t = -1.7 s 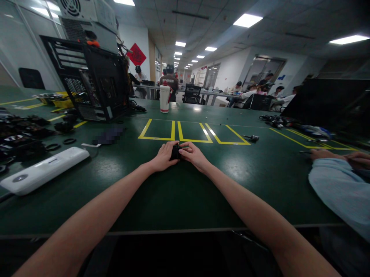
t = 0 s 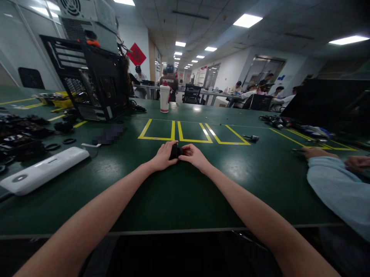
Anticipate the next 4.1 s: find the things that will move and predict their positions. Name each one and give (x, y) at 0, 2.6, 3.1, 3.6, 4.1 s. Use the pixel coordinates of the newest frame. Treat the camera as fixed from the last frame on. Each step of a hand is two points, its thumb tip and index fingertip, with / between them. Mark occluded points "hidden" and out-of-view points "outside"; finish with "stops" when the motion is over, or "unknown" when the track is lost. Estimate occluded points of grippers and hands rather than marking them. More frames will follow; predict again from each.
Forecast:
small black plastic housing: hidden (123, 165) (179, 152) stops
left hand: (178, 159)/(179, 143) (138, 165)/(138, 156) (183, 157)/(180, 143) (184, 160)/(182, 145) (184, 164)/(183, 145)
right hand: (180, 158)/(182, 149) (199, 165)/(197, 163) (183, 150)/(179, 149) (184, 154)/(181, 148) (183, 156)/(181, 148)

